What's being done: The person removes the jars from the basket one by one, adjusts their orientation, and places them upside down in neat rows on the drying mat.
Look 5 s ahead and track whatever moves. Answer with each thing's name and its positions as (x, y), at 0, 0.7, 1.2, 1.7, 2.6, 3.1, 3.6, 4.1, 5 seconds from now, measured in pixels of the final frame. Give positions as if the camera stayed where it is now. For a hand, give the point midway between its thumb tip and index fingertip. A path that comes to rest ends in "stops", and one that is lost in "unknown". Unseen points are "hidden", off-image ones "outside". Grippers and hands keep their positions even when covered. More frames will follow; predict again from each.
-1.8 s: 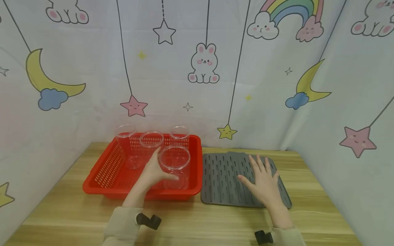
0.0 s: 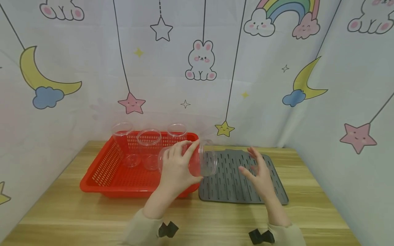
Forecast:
wide clear plastic jar: (188, 159) (200, 164) (204, 162) (220, 161) (220, 150) (221, 149) (227, 148) (242, 143) (260, 137)
left hand: (198, 158) (213, 166) (215, 168) (205, 155) (193, 141) (202, 143) (207, 144) (222, 139) (249, 132)
right hand: (240, 155) (222, 162) (221, 164) (233, 158) (236, 155) (238, 153) (244, 152) (260, 151) (282, 169)

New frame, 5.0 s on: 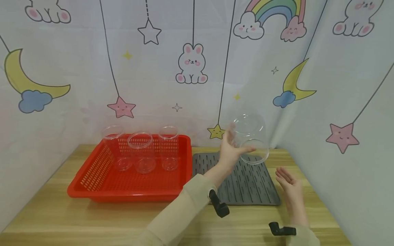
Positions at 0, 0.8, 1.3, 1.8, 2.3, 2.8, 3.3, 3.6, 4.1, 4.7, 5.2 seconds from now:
wide clear plastic jar: (251, 138) (250, 148) (253, 155) (256, 157) stops
left hand: (239, 133) (241, 142) (245, 149) (248, 150) (250, 151) (247, 142) (222, 123) (186, 113) (116, 111) (105, 131) (115, 136)
right hand: (273, 170) (270, 179) stops

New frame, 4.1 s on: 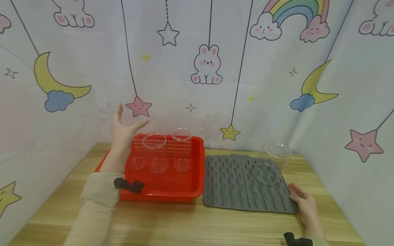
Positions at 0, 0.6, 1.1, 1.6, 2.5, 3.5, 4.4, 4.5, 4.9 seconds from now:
tall slim clear plastic jar: (133, 150) (133, 150) (133, 150) (132, 147) (131, 130) (182, 159) (197, 170) (199, 170) (215, 164)
left hand: (133, 111) (121, 130) (130, 136) (126, 136) (132, 119) (202, 156) (217, 172) (219, 173) (207, 155)
right hand: (285, 187) (286, 188) (286, 188) (286, 187) (296, 172) (248, 163) (222, 171) (224, 171) (233, 166)

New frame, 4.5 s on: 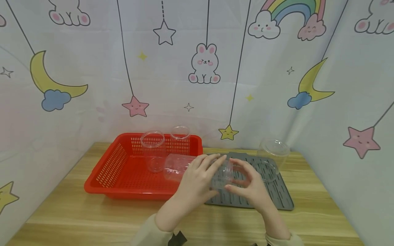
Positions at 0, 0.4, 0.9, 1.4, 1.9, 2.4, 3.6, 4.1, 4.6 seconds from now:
tall slim clear plastic jar: (199, 170) (215, 164) (216, 154) (211, 155) (213, 155) (223, 150) (239, 145) (242, 150) (243, 153)
left hand: (219, 173) (207, 156) (177, 144) (184, 145) (186, 146) (198, 136) (234, 138) (238, 142) (239, 144)
right hand: (224, 170) (232, 166) (240, 162) (233, 165) (235, 163) (247, 158) (290, 168) (288, 179) (285, 183)

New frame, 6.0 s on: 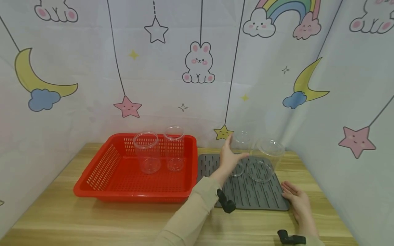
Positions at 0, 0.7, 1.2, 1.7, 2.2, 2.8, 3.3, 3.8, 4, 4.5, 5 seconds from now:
medium clear plastic jar: (148, 152) (148, 152) (148, 152) (148, 152) (148, 152) (148, 152) (148, 153) (148, 152) (146, 151) (143, 148) (145, 145)
left hand: (236, 142) (228, 135) (199, 127) (155, 123) (135, 132) (139, 141) (148, 143) (144, 143) (142, 143) (139, 139) (144, 133)
right hand: (278, 185) (278, 185) (278, 185) (279, 185) (278, 185) (279, 186) (279, 186) (279, 186) (278, 185) (280, 182) (293, 163)

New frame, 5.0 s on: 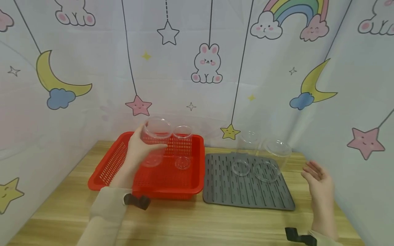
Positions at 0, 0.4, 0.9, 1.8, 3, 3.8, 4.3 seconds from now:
medium clear plastic jar: (155, 141) (172, 140) (192, 160) (203, 173) (218, 158) (215, 157) (217, 152)
left hand: (154, 131) (173, 137) (203, 156) (216, 173) (188, 146) (196, 150) (195, 143)
right hand: (300, 163) (281, 156) (248, 159) (220, 172) (236, 163) (233, 162) (237, 160)

